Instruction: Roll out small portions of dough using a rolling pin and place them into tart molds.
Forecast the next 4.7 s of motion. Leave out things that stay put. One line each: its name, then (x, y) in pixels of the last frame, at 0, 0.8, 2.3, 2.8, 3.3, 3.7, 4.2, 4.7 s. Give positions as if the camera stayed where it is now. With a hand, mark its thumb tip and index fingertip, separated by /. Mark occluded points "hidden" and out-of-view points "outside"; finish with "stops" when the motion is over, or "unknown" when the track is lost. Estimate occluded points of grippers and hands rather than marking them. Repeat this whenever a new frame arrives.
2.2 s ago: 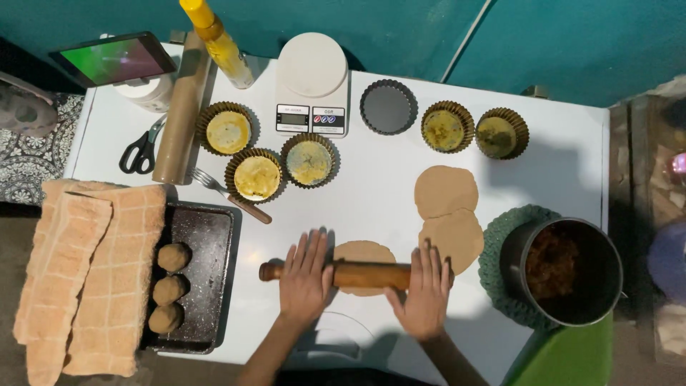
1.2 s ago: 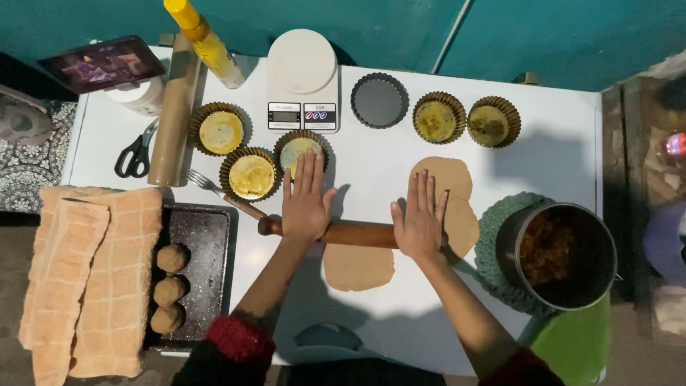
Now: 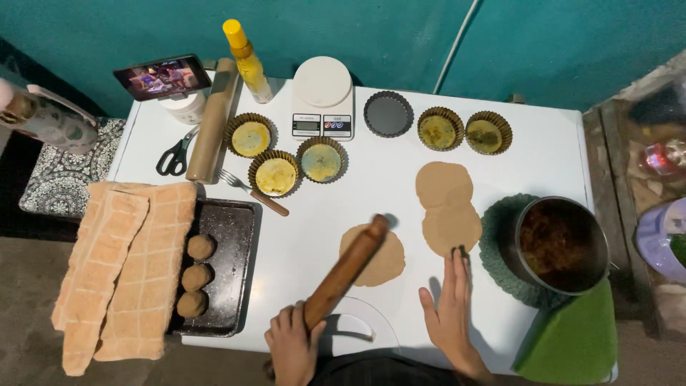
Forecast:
wooden rolling pin: (328, 294) (266, 277) (279, 248) stops
flat round of dough: (373, 255) (373, 255) (366, 253) (390, 270) (428, 262) (422, 263) (397, 256) (383, 245)
greased fluted tart mold: (320, 160) (320, 160) (320, 160) (320, 160) (325, 158) (367, 214) stops
left hand: (327, 325)/(305, 300) (284, 308)/(255, 294) (356, 257)/(364, 253) (378, 270)/(368, 273) (326, 181)/(331, 172) (389, 250)/(385, 229) (383, 258)/(386, 242) (359, 242)/(349, 218)
right hand: (422, 289)/(450, 256) (395, 254)/(400, 236) (381, 267)/(380, 261) (412, 282)/(394, 271) (436, 264)/(433, 265) (431, 268)/(420, 254) (411, 264)/(405, 243) (405, 242)/(397, 230)

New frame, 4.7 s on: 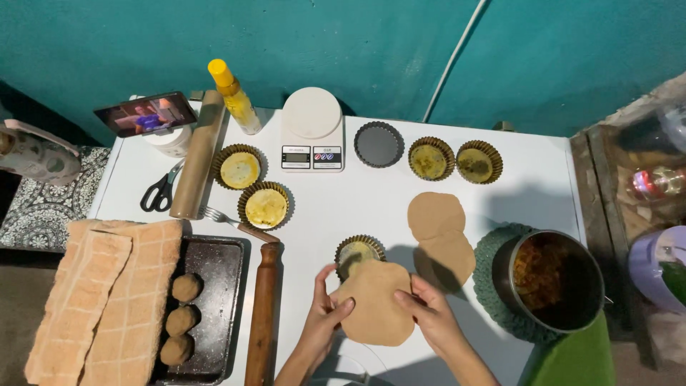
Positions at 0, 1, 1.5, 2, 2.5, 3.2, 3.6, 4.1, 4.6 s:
flat round of dough: (375, 302) (363, 260) (361, 259) (362, 261) (364, 264) (365, 270) stops
left hand: (351, 296)/(339, 267) (346, 266)/(347, 243) (345, 261)/(348, 244) (345, 259)/(347, 241) (349, 266)/(347, 245) (346, 268)/(342, 245) (345, 262)/(342, 247) (349, 250)/(345, 239) (351, 250)/(348, 239)
right hand: (399, 294)/(390, 279) (380, 254)/(387, 243) (377, 253)/(384, 243) (373, 256)/(382, 246) (376, 262)/(385, 240) (370, 251)/(368, 245) (369, 249)/(368, 244) (365, 246)/(367, 236) (361, 246)/(365, 233)

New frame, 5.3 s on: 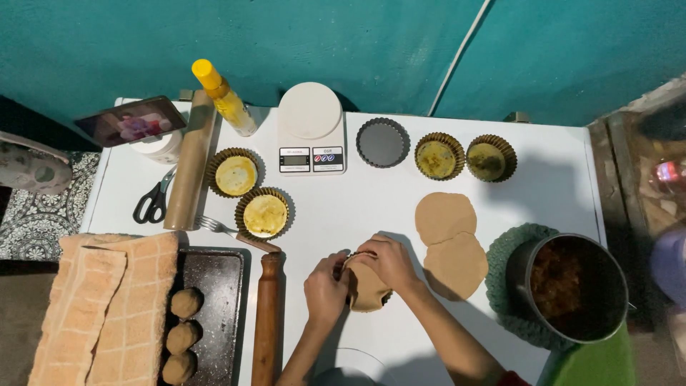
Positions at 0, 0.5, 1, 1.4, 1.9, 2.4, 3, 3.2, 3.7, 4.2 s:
flat round of dough: (367, 284) (365, 286) (368, 291) (370, 297) (367, 301) (366, 304) (363, 309) stops
greased fluted tart mold: (367, 283) (363, 286) (367, 291) (368, 296) (366, 301) (364, 304) (361, 309) stops
left hand: (345, 269)/(342, 253) (349, 276)/(343, 258) (347, 285)/(340, 277) (356, 285)/(351, 274) (346, 283)/(338, 274) (349, 285)/(343, 268) (348, 293)/(342, 279) (348, 292)/(343, 279) (344, 304)/(332, 284) (344, 299)/(337, 286)
right hand: (358, 258)/(360, 251) (365, 269)/(374, 253) (368, 277)/(375, 264) (368, 274)/(370, 267) (366, 278)/(369, 272) (359, 281)/(368, 273) (356, 290)/(360, 272) (356, 285)/(356, 278) (374, 298)/(389, 298) (378, 303)/(390, 306)

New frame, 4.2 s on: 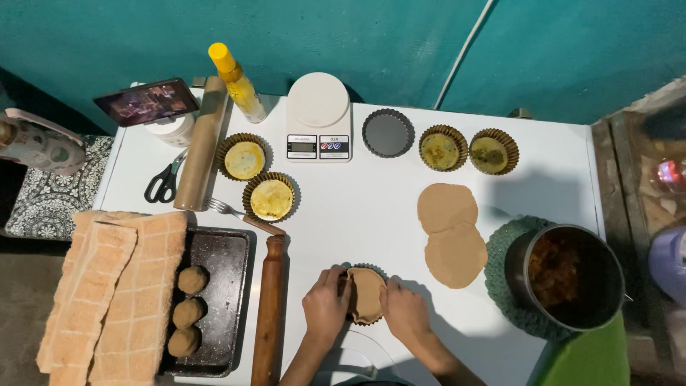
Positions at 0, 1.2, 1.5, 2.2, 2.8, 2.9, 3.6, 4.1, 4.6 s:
flat round of dough: (364, 294) (367, 303) (367, 302) (368, 304) (368, 303) (368, 303) (369, 306) (372, 307) (373, 313)
greased fluted tart mold: (363, 294) (365, 303) (366, 302) (366, 304) (367, 303) (367, 303) (368, 306) (371, 307) (372, 313)
left hand: (347, 281)/(341, 269) (353, 284)/(349, 274) (356, 282)/(349, 278) (355, 282)/(349, 276) (354, 281)/(350, 276) (353, 281)/(351, 276) (358, 282)/(353, 277) (360, 284)/(356, 279) (370, 288)/(363, 282)
right hand: (381, 288)/(392, 291) (368, 282)/(362, 273) (369, 282)/(362, 273) (369, 283)/(362, 274) (362, 277)/(363, 269) (361, 278)/(363, 268) (372, 284)/(376, 278) (384, 292)/(389, 283) (389, 298)/(392, 290)

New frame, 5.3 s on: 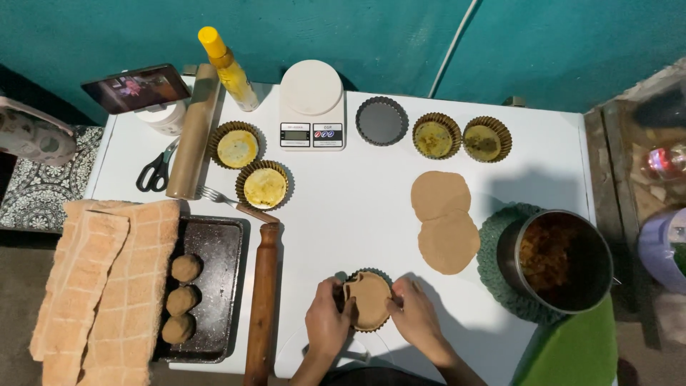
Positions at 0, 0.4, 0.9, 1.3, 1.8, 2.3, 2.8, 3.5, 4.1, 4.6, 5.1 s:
left hand: (353, 300)/(338, 282) (355, 294)/(343, 281) (349, 286)/(346, 271) (349, 285)/(348, 272) (360, 280)/(352, 268) (364, 276)/(359, 265) (366, 275)/(362, 268) (359, 275)/(358, 266) (355, 277)/(354, 266) (356, 276)/(349, 271) (351, 282)/(347, 270)
right hand: (388, 301)/(395, 290) (362, 283)/(365, 277) (360, 282)/(356, 267) (359, 277)/(357, 266) (366, 269)/(363, 262) (375, 270)/(371, 264) (372, 276)/(369, 266) (369, 274)/(371, 266) (370, 272)/(375, 261) (361, 272)/(362, 265) (359, 278)/(357, 266)

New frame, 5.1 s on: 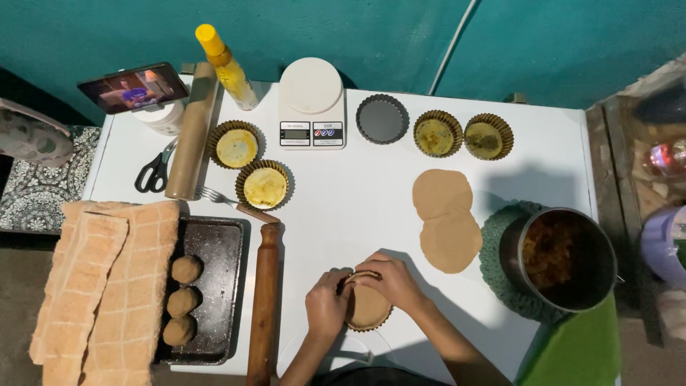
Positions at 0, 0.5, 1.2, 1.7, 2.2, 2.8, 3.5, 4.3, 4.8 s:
left hand: (352, 284)/(348, 272) (355, 282)/(350, 272) (362, 286)/(354, 277) (365, 282)/(358, 277) (360, 291)/(356, 277) (353, 285)/(348, 278) (347, 292)/(333, 293) stops
right hand: (360, 279)/(358, 267) (362, 273)/(359, 268) (365, 284)/(360, 273) (366, 277)/(361, 269) (360, 287)/(364, 280) (377, 297)/(390, 291) (368, 306)/(391, 306) (368, 310)/(388, 308) (377, 303)/(387, 301)

